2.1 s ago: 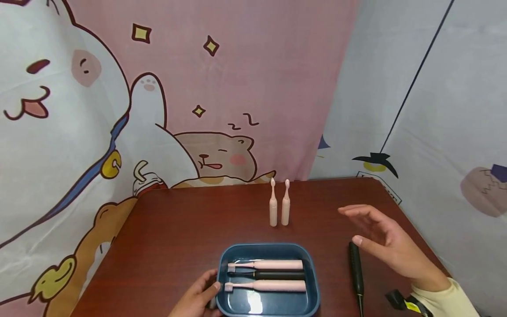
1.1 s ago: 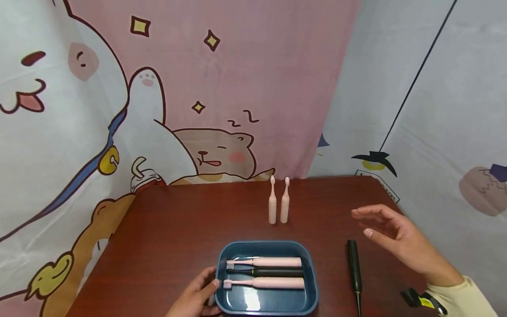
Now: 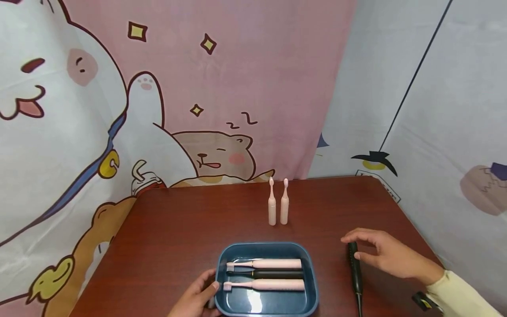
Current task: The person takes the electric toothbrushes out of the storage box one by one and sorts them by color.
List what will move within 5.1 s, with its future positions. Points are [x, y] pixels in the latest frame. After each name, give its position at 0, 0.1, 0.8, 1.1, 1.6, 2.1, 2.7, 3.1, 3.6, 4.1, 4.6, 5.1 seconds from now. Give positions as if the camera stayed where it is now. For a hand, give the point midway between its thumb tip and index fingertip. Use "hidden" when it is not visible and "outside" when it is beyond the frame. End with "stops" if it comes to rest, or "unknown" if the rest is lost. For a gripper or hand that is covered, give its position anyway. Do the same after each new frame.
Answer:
black electric toothbrush: [356, 279] [356, 279] [355, 277] [355, 277] [354, 277] [350, 275] [344, 264] [335, 248] [330, 224] [327, 217] stops
right hand: [354, 250] [353, 256] [357, 277] [360, 280] [357, 281] [354, 279] [348, 268] [338, 248] [333, 226] [329, 218] stops

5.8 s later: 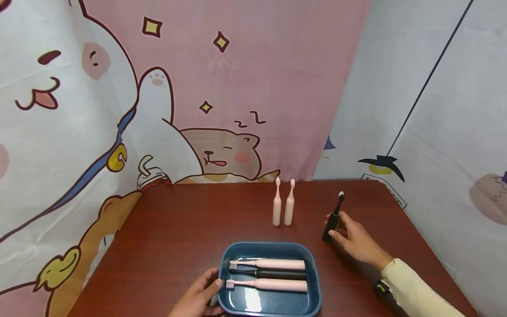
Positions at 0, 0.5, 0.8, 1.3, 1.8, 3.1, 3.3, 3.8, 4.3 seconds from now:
pink electric toothbrush: [273, 284] [273, 284] [273, 284] [273, 284] [273, 284] [273, 284] [271, 291] [271, 291] [274, 302]
black electric toothbrush: [273, 274] [273, 274] [273, 274] [273, 274] [273, 274] [267, 275] [267, 280] [266, 279] [268, 290]
right hand: [334, 225] [345, 222] [354, 220] [353, 230] [306, 246] [272, 276] [272, 279] [272, 282] [276, 293]

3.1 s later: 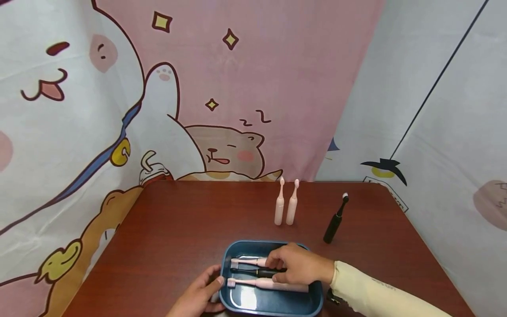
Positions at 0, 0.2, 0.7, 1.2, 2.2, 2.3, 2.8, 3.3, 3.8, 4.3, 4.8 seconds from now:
pink electric toothbrush: [273, 284] [272, 290] [273, 291] [276, 302] [273, 301] [273, 301] [273, 301] [274, 303] [274, 302] [278, 287] [288, 263]
black electric toothbrush: [270, 274] [270, 279] [270, 278] [272, 289] [275, 288] [275, 289] [271, 278] stops
right hand: [274, 275] [274, 278] [275, 281] [278, 292] [279, 303] [278, 305] [280, 308] [280, 308] [279, 306] [282, 290] [292, 264]

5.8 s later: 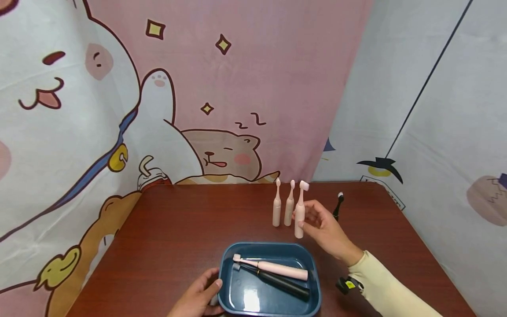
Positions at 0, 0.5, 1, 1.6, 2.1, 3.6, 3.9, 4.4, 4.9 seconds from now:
right hand: [304, 216] [306, 209] [305, 206] [304, 206] [305, 208] [287, 230] [276, 239] [265, 264] [266, 280]

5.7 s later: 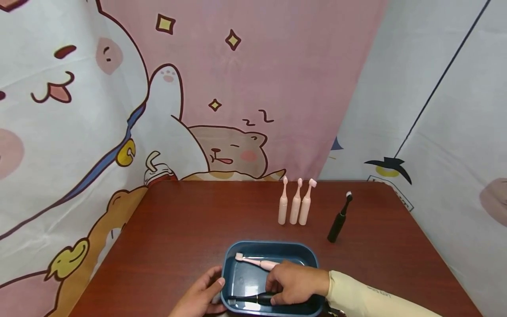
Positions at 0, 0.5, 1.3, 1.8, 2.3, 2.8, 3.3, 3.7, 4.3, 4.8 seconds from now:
black electric toothbrush: [271, 299] [273, 304] [276, 305] [280, 291] [298, 259] [343, 240] [354, 236] [357, 234] [344, 234] [342, 234]
right hand: [274, 302] [276, 306] [280, 306] [282, 293] [305, 260] [349, 240] [359, 235] [362, 233] [349, 235] [347, 234]

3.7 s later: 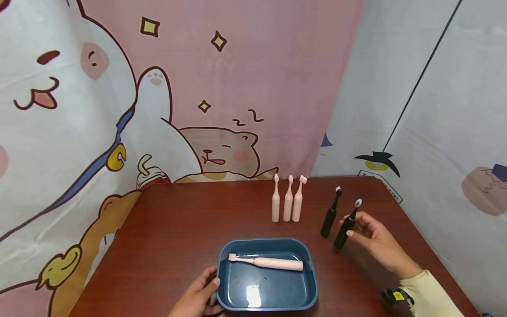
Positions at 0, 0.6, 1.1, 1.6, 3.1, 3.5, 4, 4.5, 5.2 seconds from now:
black electric toothbrush: [347, 228] [335, 229] stops
pink electric toothbrush: [270, 263] [270, 263] [270, 263] [270, 263] [270, 263] [270, 263] [267, 265] [269, 289] [267, 297]
right hand: [352, 226] [340, 229] [338, 228] [341, 228] [293, 248] [275, 260] [273, 265] [273, 285] [267, 301]

